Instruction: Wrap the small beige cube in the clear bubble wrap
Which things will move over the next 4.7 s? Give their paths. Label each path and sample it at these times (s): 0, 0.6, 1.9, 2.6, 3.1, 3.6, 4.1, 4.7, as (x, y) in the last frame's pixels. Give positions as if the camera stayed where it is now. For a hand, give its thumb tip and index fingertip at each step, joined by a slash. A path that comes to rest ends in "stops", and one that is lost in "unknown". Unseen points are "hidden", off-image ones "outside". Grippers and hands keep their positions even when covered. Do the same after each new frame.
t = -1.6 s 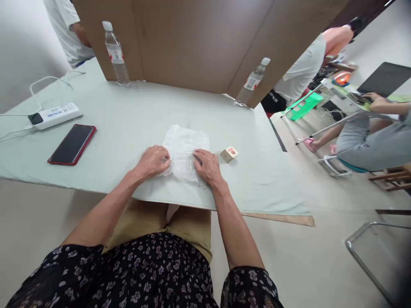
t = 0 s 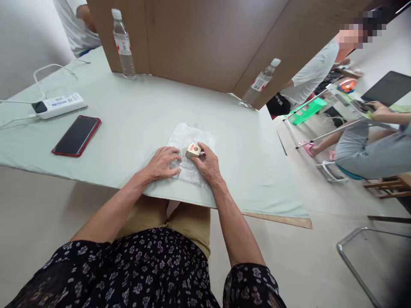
clear bubble wrap sheet: (190, 153) (190, 153) (192, 147) stops
left hand: (178, 169)/(181, 162) (176, 174)/(181, 164) (182, 155)/(182, 157) (182, 153)/(180, 156) (185, 155)/(182, 154) (188, 151)/(185, 149) (190, 147)/(189, 145) (191, 148)/(188, 148)
right hand: (192, 157)/(195, 143) (192, 159)/(195, 143) (198, 156)/(194, 150) (196, 159)/(194, 155) (202, 153)/(200, 154) (204, 152)/(201, 150) (202, 151)/(200, 151) (201, 152)/(200, 154)

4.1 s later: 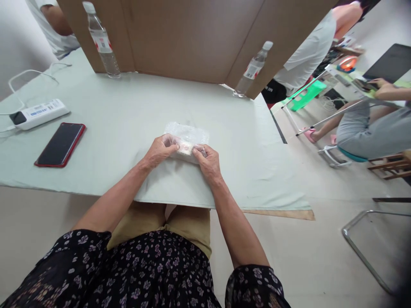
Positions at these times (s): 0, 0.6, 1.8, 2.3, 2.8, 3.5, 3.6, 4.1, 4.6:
small beige cube: (185, 149) (183, 151) (183, 156) (184, 155) (183, 156) (181, 156) stops
left hand: (180, 147)/(179, 144) (180, 148)/(179, 147) (178, 152)/(178, 150) (179, 151)/(179, 152) (179, 151)/(178, 153) (179, 151)/(178, 152) (179, 150)/(178, 152) (180, 150)/(178, 152) (176, 149)/(175, 152)
right hand: (193, 149)/(192, 149) (192, 151)/(191, 152) (192, 152)/(195, 156) (193, 152)/(195, 157) (201, 152)/(198, 151) (185, 161)/(179, 156) (185, 160)/(180, 155) (180, 158)/(179, 153) (177, 162)/(177, 154)

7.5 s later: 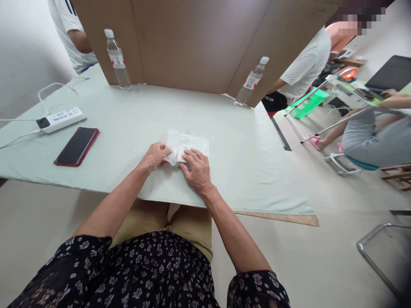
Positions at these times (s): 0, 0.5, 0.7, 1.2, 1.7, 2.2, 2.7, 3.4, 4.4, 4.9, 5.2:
clear bubble wrap sheet: (186, 147) (191, 145) (192, 146) (193, 146) (195, 152) (195, 152) (194, 152) (189, 147) (190, 146) (191, 150) (190, 151)
left hand: (173, 151)/(170, 151) (182, 150)/(179, 150) (181, 150)/(180, 152) (183, 156)/(187, 154) (183, 156)/(188, 153) (184, 158)/(189, 155) (185, 158)/(189, 156) (185, 158)/(189, 157) (185, 157)/(187, 151) (185, 158)/(188, 143) (185, 159)/(190, 142)
right hand: (181, 164)/(180, 157) (183, 163)/(180, 158) (183, 163)/(180, 157) (184, 163)/(182, 155) (211, 157)/(214, 152) (204, 158)/(213, 151) (199, 156)/(205, 147) (188, 151)/(193, 142) (189, 164)/(186, 147) (199, 153)/(200, 144) (197, 150)/(196, 142)

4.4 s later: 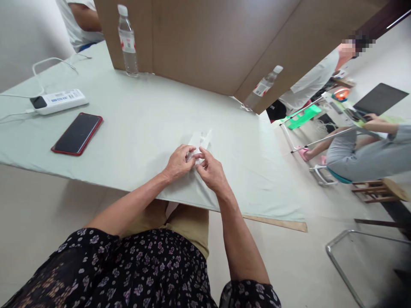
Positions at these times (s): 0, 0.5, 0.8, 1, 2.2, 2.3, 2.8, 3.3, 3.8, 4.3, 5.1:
clear bubble wrap sheet: (200, 147) (200, 151) (198, 152) (199, 151) (199, 151) (199, 151) (199, 150) (199, 149) (197, 155) (195, 163) (197, 160)
left hand: (193, 158)/(196, 151) (192, 159)/(197, 143) (193, 160)/(198, 143) (194, 161)/(199, 144) (193, 161)/(200, 152) (193, 161)/(201, 153) (193, 161)/(198, 141) (192, 161)/(195, 152) (193, 158)/(196, 147) (191, 161)/(194, 156) (193, 162)/(196, 154)
right hand: (197, 165)/(195, 147) (208, 156)/(210, 146) (206, 152)/(206, 143) (205, 151)/(205, 142) (206, 145)/(210, 137) (204, 142)/(210, 136) (201, 138)/(203, 139) (202, 137)/(205, 138) (199, 156)/(198, 157) (198, 165)/(193, 162) (201, 160)/(198, 158)

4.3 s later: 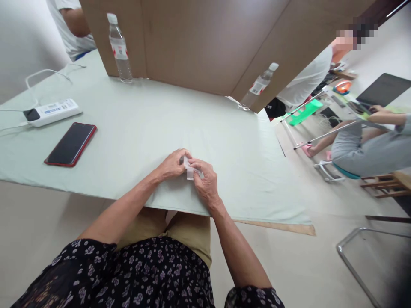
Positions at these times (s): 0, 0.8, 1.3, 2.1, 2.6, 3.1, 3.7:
clear bubble wrap sheet: (191, 168) (193, 165) (188, 158) (190, 162) stops
left hand: (187, 166)/(190, 161) (189, 167)/(192, 158) (185, 158)/(184, 159) (189, 159)/(182, 164) (191, 158)/(183, 165) (193, 166)/(186, 164) (193, 167)/(190, 162)
right hand: (194, 170)/(189, 168) (197, 165)/(193, 163) (189, 158)/(188, 155) (187, 165)/(189, 158) (189, 162)/(190, 160) stops

